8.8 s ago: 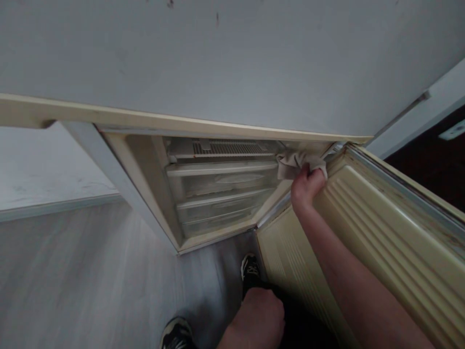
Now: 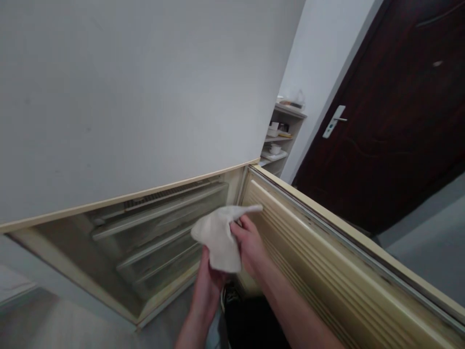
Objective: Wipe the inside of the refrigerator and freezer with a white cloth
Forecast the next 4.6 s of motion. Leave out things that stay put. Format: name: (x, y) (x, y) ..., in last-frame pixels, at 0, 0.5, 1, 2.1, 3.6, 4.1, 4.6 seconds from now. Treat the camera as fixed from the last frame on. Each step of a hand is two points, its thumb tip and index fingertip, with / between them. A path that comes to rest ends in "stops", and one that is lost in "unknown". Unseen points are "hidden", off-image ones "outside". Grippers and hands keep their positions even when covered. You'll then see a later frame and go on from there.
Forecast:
white cloth: (221, 236) (241, 304) (247, 184) (412, 322) (225, 254) (234, 226) (249, 181)
cream ribbed freezer door: (327, 276) (327, 276) (312, 268) (294, 238) hidden hidden (317, 259)
left hand: (208, 247)/(221, 245) (235, 281)/(227, 272) (255, 184)/(256, 186) outside (232, 248)/(232, 252) unknown
right hand: (226, 219)/(225, 212) outside/(354, 338) outside/(430, 273) outside/(438, 262) unknown

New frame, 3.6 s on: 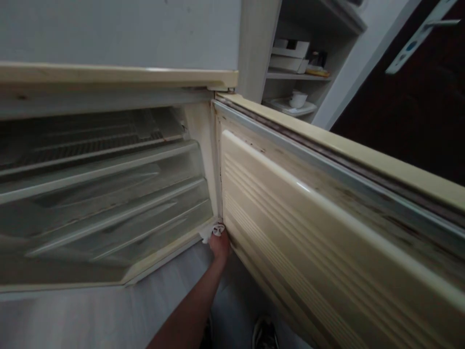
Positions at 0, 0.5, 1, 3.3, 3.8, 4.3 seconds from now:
white cloth: (213, 232) (213, 206) (212, 129) (224, 252) (209, 166) (280, 242)
cream ribbed freezer door: hidden hidden (342, 275) hidden hidden (346, 262)

